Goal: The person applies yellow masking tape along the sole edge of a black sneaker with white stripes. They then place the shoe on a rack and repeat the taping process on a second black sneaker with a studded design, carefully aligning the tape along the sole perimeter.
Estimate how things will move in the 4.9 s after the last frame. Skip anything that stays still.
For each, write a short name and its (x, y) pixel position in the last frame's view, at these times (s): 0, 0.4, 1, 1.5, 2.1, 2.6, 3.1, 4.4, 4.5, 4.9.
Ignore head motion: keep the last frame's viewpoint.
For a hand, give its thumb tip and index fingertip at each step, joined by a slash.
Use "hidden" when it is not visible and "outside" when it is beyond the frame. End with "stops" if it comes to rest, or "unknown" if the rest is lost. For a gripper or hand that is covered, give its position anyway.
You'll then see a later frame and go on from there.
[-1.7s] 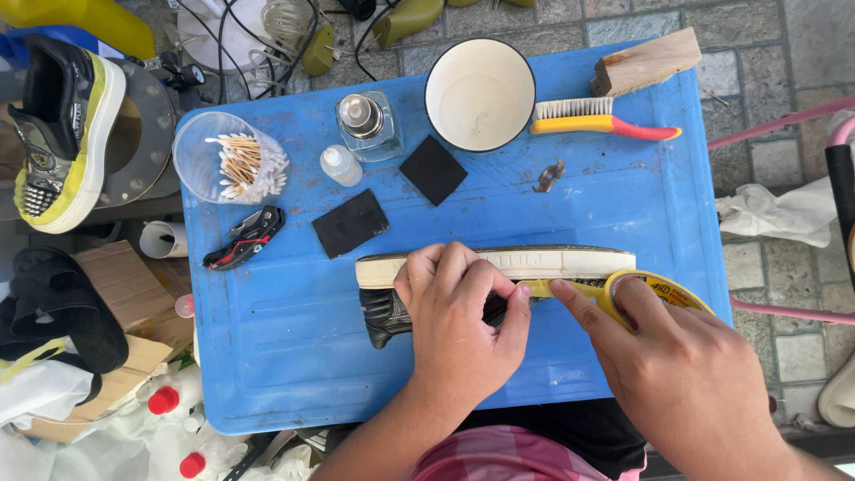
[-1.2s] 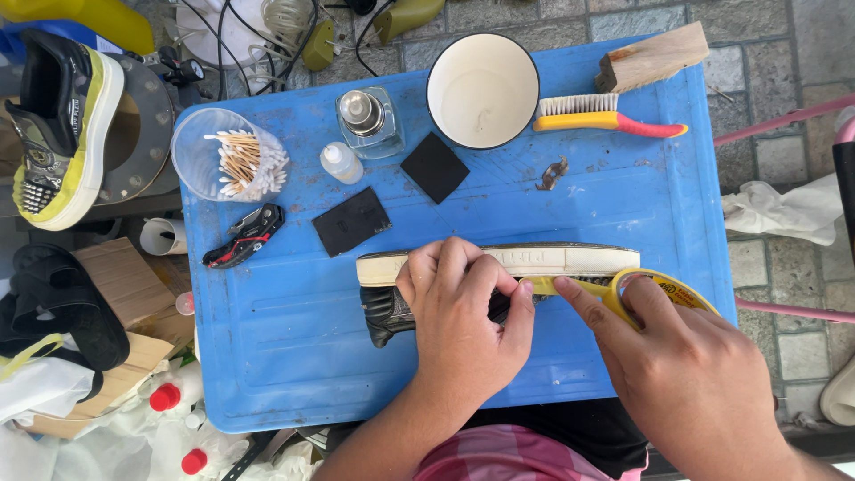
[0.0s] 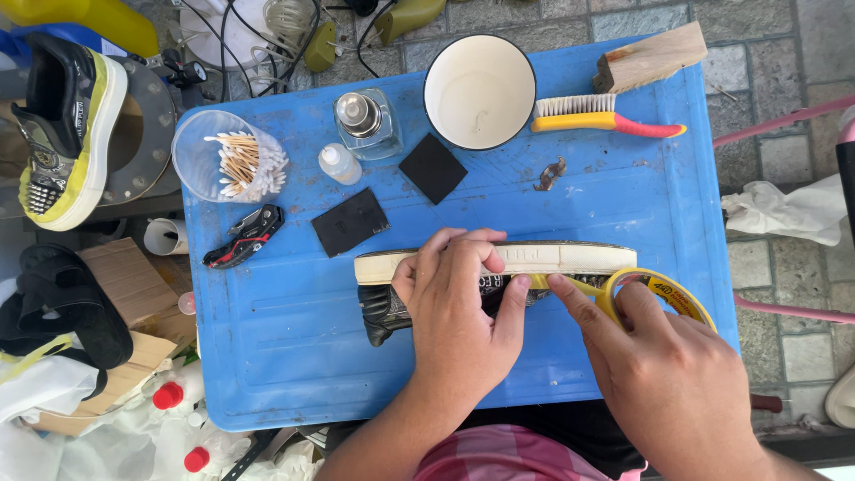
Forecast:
roll of yellow masking tape: (660, 307) (661, 309) (662, 306) (672, 302) (679, 296) (681, 297) (674, 304) (667, 300) stops
left hand: (521, 280)/(497, 262) (512, 288)/(499, 240) (544, 272)/(537, 225) (549, 265)/(545, 225) (548, 265)/(543, 225) (549, 264)/(544, 224) (569, 270)/(556, 221) (569, 264)/(562, 222) stops
right hand: (595, 321)/(559, 275) (596, 324)/(560, 278) (589, 329)/(563, 275) (624, 322)/(597, 284) (639, 321)/(590, 272) (637, 323)/(587, 266) (627, 323)/(585, 268) (615, 322)/(600, 272) stops

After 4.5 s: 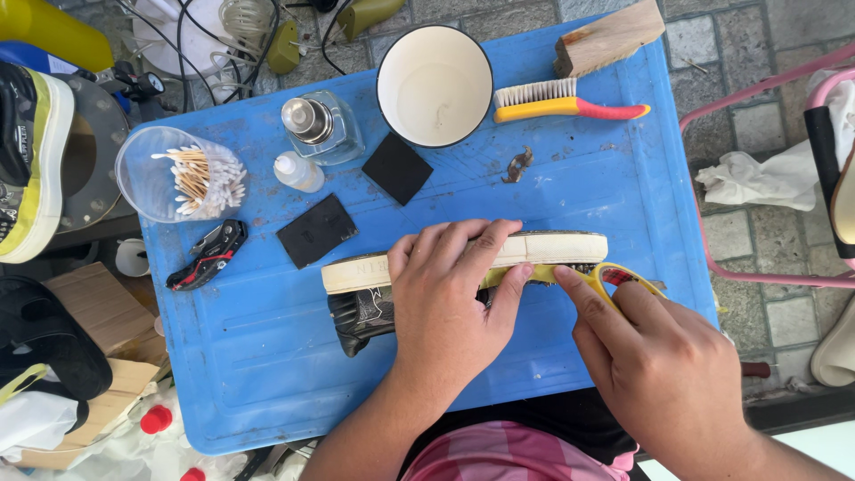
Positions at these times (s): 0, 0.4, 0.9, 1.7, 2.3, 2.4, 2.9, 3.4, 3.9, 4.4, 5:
roll of yellow masking tape: (632, 294) (632, 293) (630, 294) (629, 290) (638, 292) (639, 289) (647, 283) (649, 285) (643, 285) stops
left hand: (527, 267)/(514, 224) (528, 265)/(514, 225) (525, 267)/(513, 224) (487, 274)/(497, 221) (556, 267)/(559, 220) (555, 265)/(559, 220) (557, 264)/(556, 223) stops
right hand: (584, 321)/(563, 272) (585, 319)/(561, 270) (582, 315)/(560, 269) (583, 313)/(563, 269) (587, 313)/(567, 271) (588, 312)/(573, 272) (613, 306)/(589, 272) (611, 304)/(587, 266) (612, 303)/(584, 267) (611, 305)/(584, 274) (598, 302)/(576, 264)

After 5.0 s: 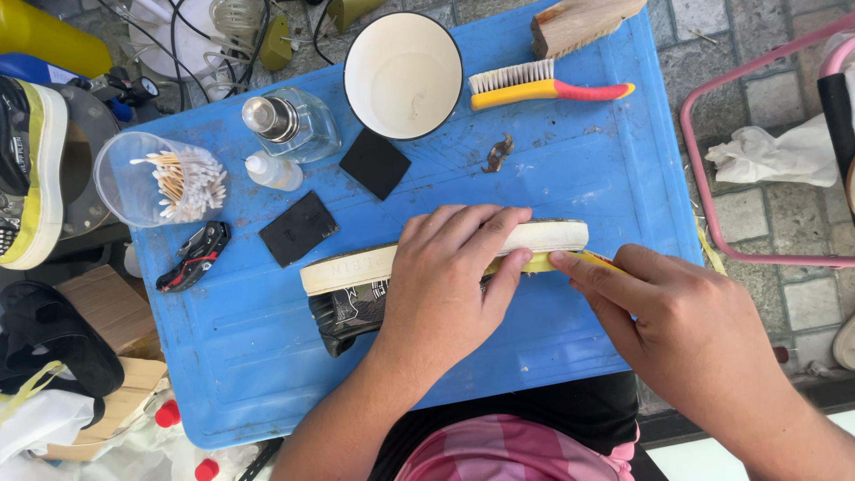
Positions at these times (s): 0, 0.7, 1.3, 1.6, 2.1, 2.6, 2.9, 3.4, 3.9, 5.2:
roll of yellow masking tape: (620, 275) (637, 270) (628, 278) (627, 276) (618, 284) (627, 283) (631, 278) (625, 276) stops
left hand: (526, 255)/(524, 214) (552, 256)/(556, 215) (550, 253)/(555, 211) (550, 254)/(554, 213) (548, 259)/(550, 219) (563, 248)/(556, 227) (563, 242)/(564, 218) (562, 241)/(560, 221) (565, 243)/(563, 218) (572, 248)/(554, 226)
right hand: (579, 292)/(554, 254) (600, 290)/(582, 255) (591, 288)/(574, 256) (590, 287)/(575, 255) (581, 284)/(571, 261) (594, 294)/(594, 260) (603, 284)/(588, 248) (603, 282)/(583, 248) stops

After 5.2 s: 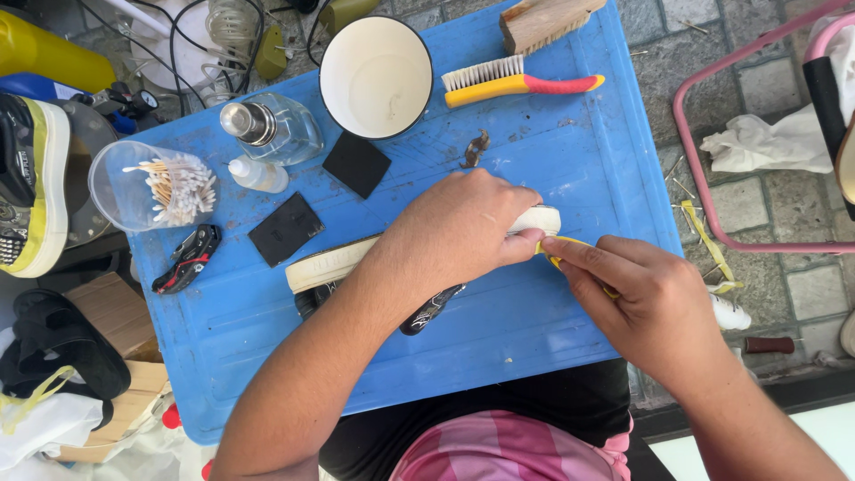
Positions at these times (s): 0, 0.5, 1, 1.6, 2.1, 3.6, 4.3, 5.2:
black studded sneaker with white sole: (423, 270) (424, 273) (426, 278) (434, 471) (412, 477) (405, 479) (390, 478) (389, 480)
roll of yellow masking tape: (588, 270) (587, 267) (593, 268) (577, 352) (550, 387) (554, 408) (538, 420) (537, 413)
left hand: (540, 240)/(524, 220) (535, 252)/(528, 231) (532, 256)/(545, 219) (473, 406)/(498, 315) (437, 418)/(440, 364) (444, 432)/(441, 373) (420, 430)/(384, 402) (415, 429)/(382, 403)
right hand: (568, 271)/(552, 241) (577, 274)/(606, 240) (593, 261)/(606, 246) (544, 333)/(532, 313) (525, 347)/(514, 338) (541, 359)/(521, 354) (528, 382)/(525, 389) (544, 388)/(528, 397)

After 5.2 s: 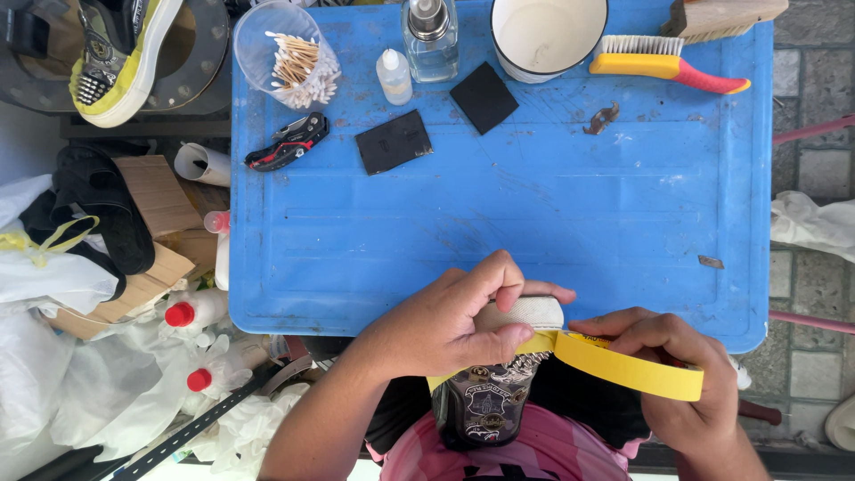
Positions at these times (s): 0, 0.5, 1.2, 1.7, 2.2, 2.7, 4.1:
roll of yellow masking tape: (628, 363) (622, 358) (604, 362) (600, 361) (601, 357) stops
left hand: (531, 332)/(500, 301) (536, 331)/(547, 285) (519, 328)/(548, 302) stops
right hand: (641, 342)/(623, 347) (625, 344)/(615, 345) (600, 355)/(609, 370) (601, 368)/(618, 354) (610, 362)/(621, 352) stops

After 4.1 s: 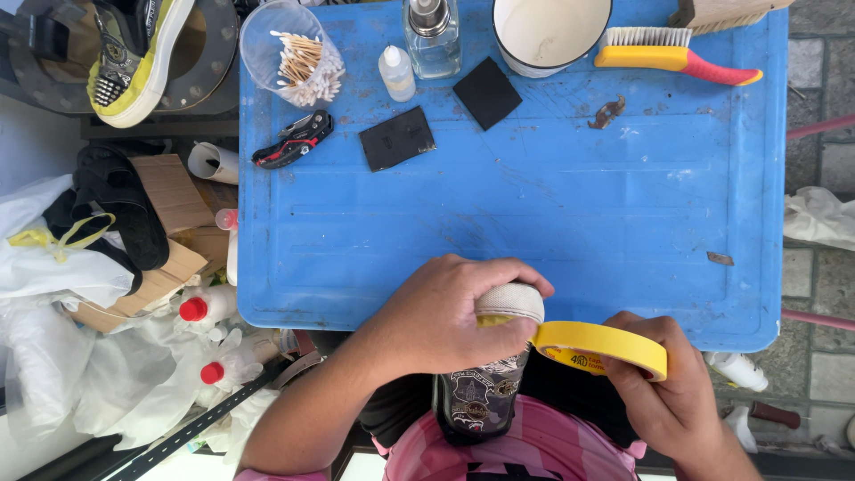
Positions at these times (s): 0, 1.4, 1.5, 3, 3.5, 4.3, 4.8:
black studded sneaker with white sole: (486, 365) (538, 201) (548, 207) (534, 205) (539, 203) stops
roll of yellow masking tape: (600, 350) (601, 226) (591, 288) (579, 291) (577, 285) (580, 279) (575, 293)
left hand: (525, 331)/(542, 299) (488, 222)/(478, 174) (490, 245)/(478, 202) (470, 286)/(459, 261) (471, 281)/(455, 259) (469, 281)/(453, 260) (485, 281)/(459, 265)
right hand: (612, 355)/(620, 348) (582, 208)/(609, 168) (568, 232)/(590, 197) (570, 237)/(587, 252) (577, 236)/(594, 254) (582, 227)/(611, 245) (578, 242)/(612, 251)

